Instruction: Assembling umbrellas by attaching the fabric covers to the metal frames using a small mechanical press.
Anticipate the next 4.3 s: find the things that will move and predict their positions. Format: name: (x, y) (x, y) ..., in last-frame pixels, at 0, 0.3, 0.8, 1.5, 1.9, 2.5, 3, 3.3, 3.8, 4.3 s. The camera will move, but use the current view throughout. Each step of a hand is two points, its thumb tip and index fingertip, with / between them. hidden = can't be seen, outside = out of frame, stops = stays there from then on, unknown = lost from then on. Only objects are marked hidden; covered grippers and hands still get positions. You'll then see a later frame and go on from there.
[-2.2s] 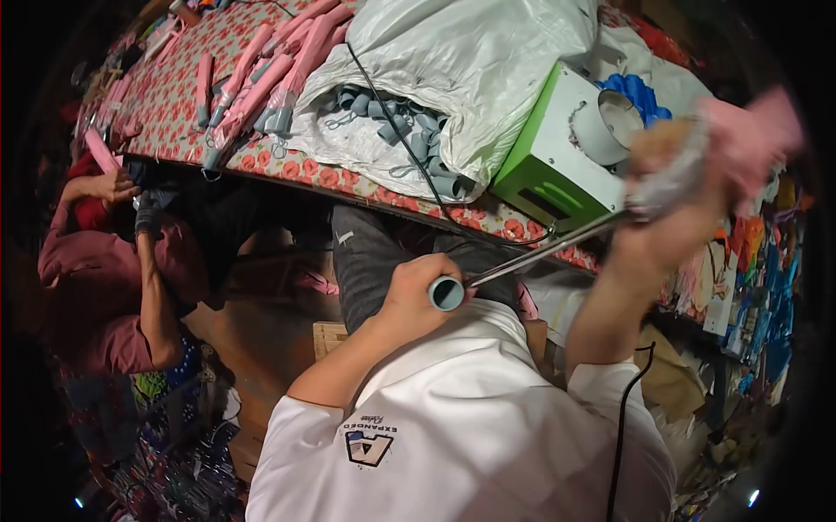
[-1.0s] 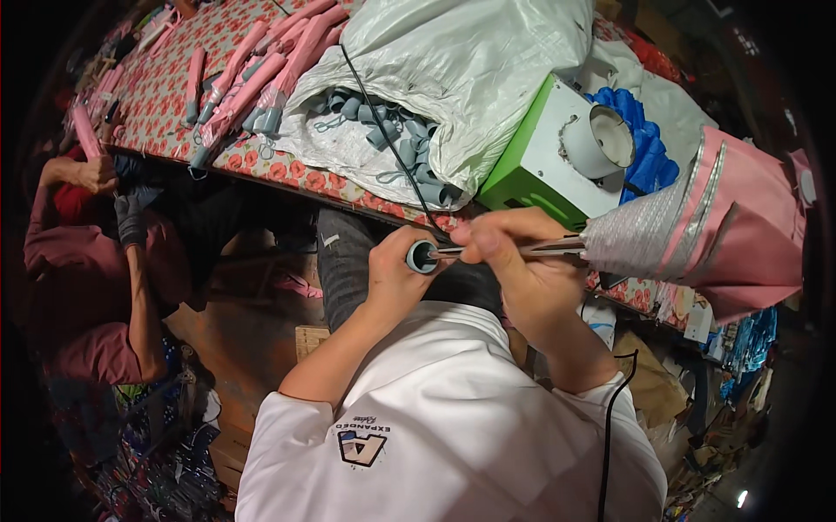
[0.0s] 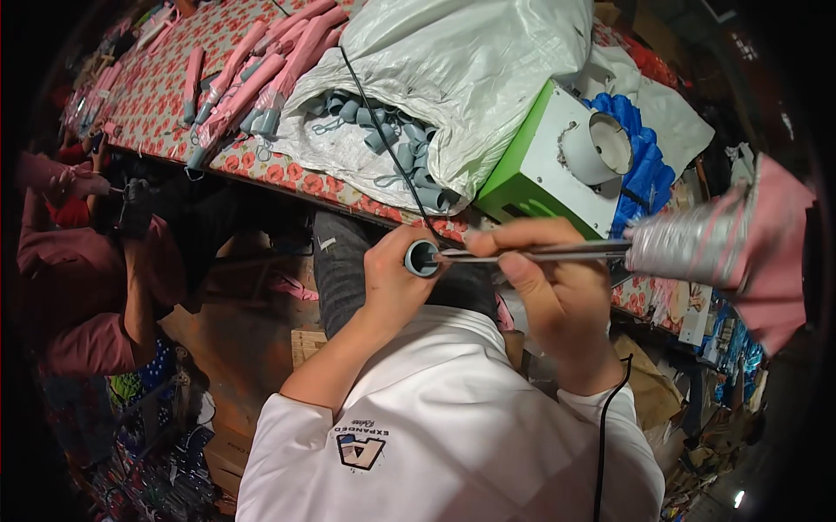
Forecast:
pink folding umbrella: (699, 245) (711, 228) hidden (782, 233) (711, 167) (348, 94) (301, 64) stops
grey plastic umbrella handle: (422, 258) (441, 251) (649, 146) (505, 306) (451, 277) (340, 197) hidden hidden hidden hidden
pink folding umbrella: hidden hidden hidden hidden hidden hidden (678, 267) (678, 267) (673, 264) (656, 264)
grey plastic umbrella handle: hidden hidden hidden hidden hidden hidden hidden (334, 149) (311, 233) (366, 238)
left hand: (444, 255)/(432, 246) (467, 258)/(453, 242) (518, 362)/(533, 337) (481, 263)/(490, 237) (465, 295)/(466, 259) (375, 228)/(370, 219) (363, 149)/(356, 132) (340, 148)/(337, 133) (302, 219)/(305, 206) (369, 232)/(370, 206)
right hand: (497, 238)/(508, 237) (676, 249)/(613, 230) unknown

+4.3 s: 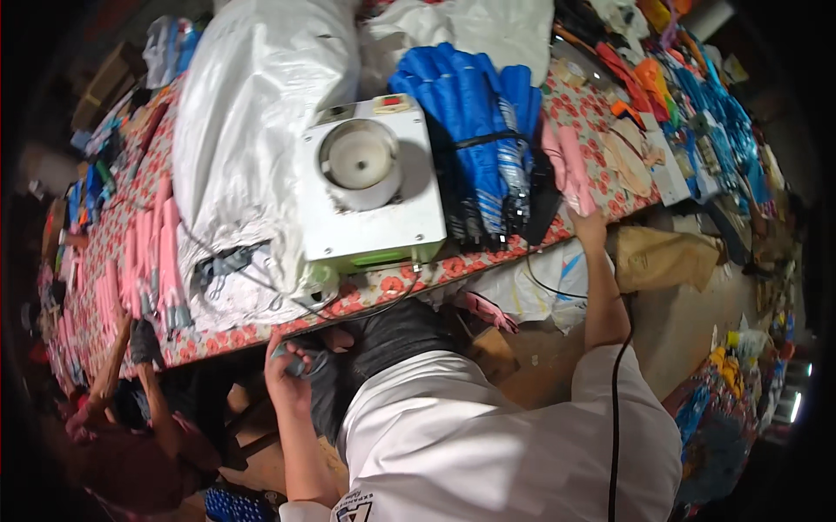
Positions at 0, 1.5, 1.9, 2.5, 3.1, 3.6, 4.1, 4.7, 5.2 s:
pink folding umbrella: (573, 167) (296, 461) (253, 487) (320, 244) (440, 201) outside outside (358, 75) (180, 279)
grey plastic umbrella handle: (289, 360) (281, 395) (303, 392) (302, 376) (332, 350) (321, 170) (336, 400) (319, 399) (223, 365)
left hand: (286, 357)/(277, 333) (301, 374)/(281, 379) (323, 375)/(300, 379) (326, 362)/(304, 365) (370, 351)/(334, 330) (403, 383)/(386, 346) (316, 369)/(320, 343) (365, 391)/(354, 368) (238, 365)/(235, 358)
right hand: (563, 203)/(588, 202) (338, 451)/(334, 420) (278, 489)/(324, 444) (234, 389)/(268, 388) (348, 294)/(380, 337) outside (347, 156)/(454, 205) (290, 140)/(235, 193) (333, 380)/(326, 357)

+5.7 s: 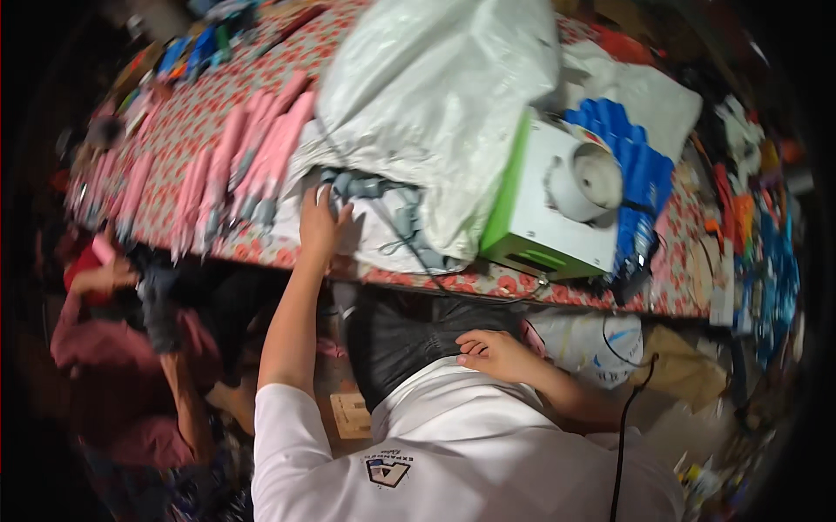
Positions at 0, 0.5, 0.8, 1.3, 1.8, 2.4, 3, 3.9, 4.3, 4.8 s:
pink folding umbrella: hidden (663, 234) (663, 234) (658, 250) (667, 276) (695, 353) (652, 366) hidden hidden (659, 193)
grey plastic umbrella handle: hidden hidden (325, 207) (328, 264) (499, 355) (422, 340) (436, 335) (631, 162) (597, 181) (443, 345)
left hand: (341, 207)/(321, 190) (350, 211)/(343, 190) (326, 218)/(318, 202) (336, 274)/(337, 251) (512, 357)/(499, 349) (454, 335)/(437, 333) (463, 337)/(446, 326) (542, 403)/(554, 363) (494, 350)/(492, 316) (473, 349)/(459, 318)
right hand: (461, 362)/(461, 344) (601, 285)/(605, 294) (627, 242)/(636, 242) (641, 264)/(644, 265) (577, 314)/(560, 306) (642, 310)/(574, 356) (497, 345)/(482, 378) unknown

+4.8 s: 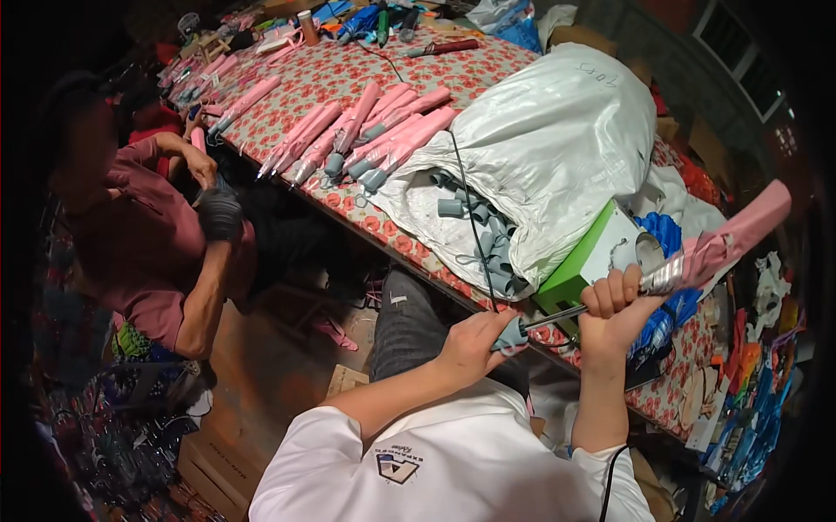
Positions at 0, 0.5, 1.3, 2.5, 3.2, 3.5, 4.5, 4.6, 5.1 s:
pink folding umbrella: (692, 261) (683, 263) (383, 129) hidden hidden hidden hidden hidden hidden
grey plastic umbrella handle: (509, 334) (503, 331) (349, 184) hidden hidden hidden hidden hidden hidden
blue folding umbrella: hidden hidden hidden hidden hidden (676, 315) (668, 311) (683, 280) (697, 317)
grey plastic umbrella handle: hidden hidden hidden hidden (438, 220) (403, 250) (453, 333) (449, 333) (548, 346)
left hand: (524, 351)/(525, 322) (514, 343)/(514, 318) (360, 194)/(349, 189) (341, 136)/(339, 121) (435, 224)/(432, 213) (394, 241)/(391, 231) (461, 350)/(464, 335) (459, 349)/(461, 335) (553, 359)/(548, 338)
right hand: (672, 271)/(642, 301) (658, 270)/(616, 293) (538, 360)/(537, 345) (520, 352)/(521, 346) (651, 364)/(652, 363) (660, 357)/(657, 363) (678, 304)/(678, 306) (684, 297)/(685, 296) (679, 326)/(678, 292)

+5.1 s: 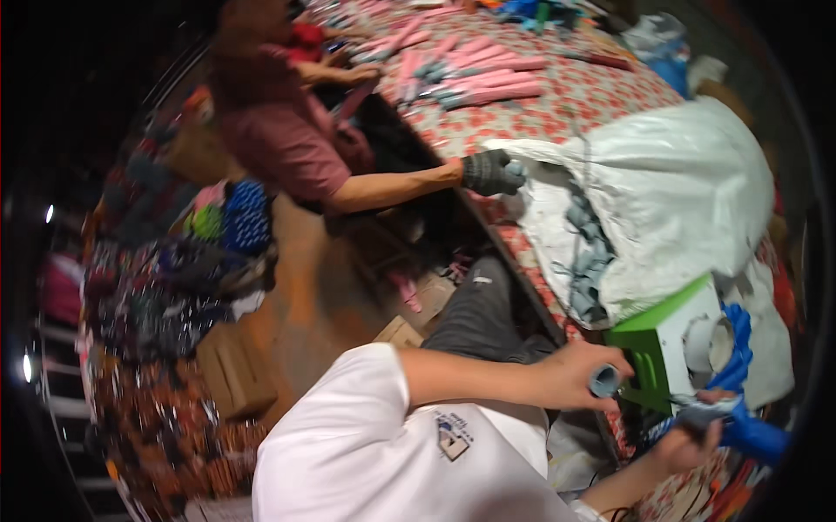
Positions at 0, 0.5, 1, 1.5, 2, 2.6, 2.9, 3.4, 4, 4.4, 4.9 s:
blue folding umbrella: (731, 424) (755, 348) (726, 416) (726, 374) (735, 380) hidden hidden hidden (768, 323) (749, 281) (534, 186)
grey plastic umbrella handle: (604, 381) (552, 381) (568, 345) (561, 333) (566, 335) (734, 343) (734, 341) (609, 399) (581, 357) (569, 345) (499, 257)
left hand: (601, 396)/(607, 373) (559, 388)/(562, 373) (571, 354)/(573, 339) (566, 343)/(567, 328) (572, 341)/(574, 328) (590, 431)/(623, 405) (581, 396)/(602, 372) (607, 371)/(620, 380) (575, 385)/(578, 373) (556, 362)/(562, 344) (507, 273)/(502, 266)
right hand: (715, 424)/(729, 391) (719, 358)/(696, 354) (713, 400)/(671, 404) (668, 336)/(655, 339) (631, 336)/(635, 336) unknown

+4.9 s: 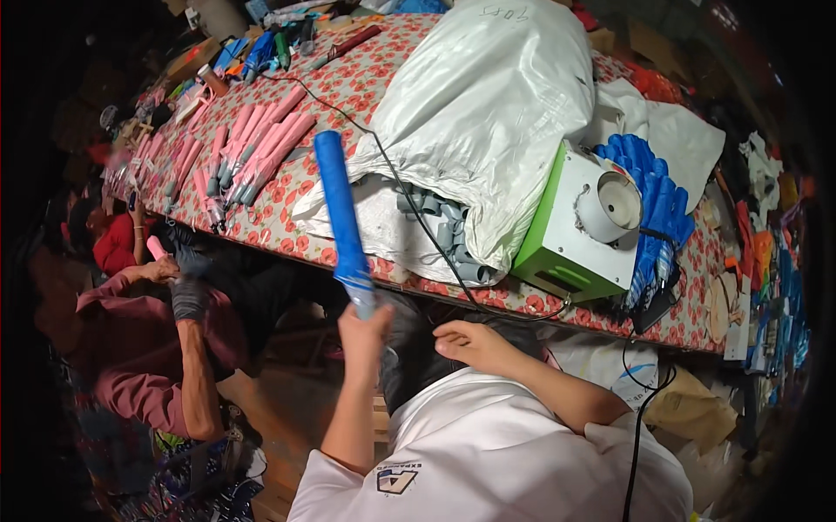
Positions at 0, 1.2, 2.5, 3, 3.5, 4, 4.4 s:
blue folding umbrella: (344, 228) (321, 154) stops
grey plastic umbrella handle: (364, 308) (291, 204) (291, 204) hidden hidden hidden hidden
grey plastic umbrella handle: hidden hidden (357, 195) (315, 232) (419, 330) (480, 341) (609, 335)
left hand: (385, 309)/(379, 306) (413, 186)/(404, 180) (364, 203)/(350, 197) (332, 233)/(322, 224) (438, 342)/(432, 324) (484, 358)/(493, 339) (601, 346)/(613, 326)
right hand: (440, 349)/(436, 340) (470, 362)/(472, 354) (439, 266)/(444, 247) (610, 305)/(611, 299) (668, 224)/(670, 228) (658, 220)/(662, 222) (655, 243)/(665, 238)

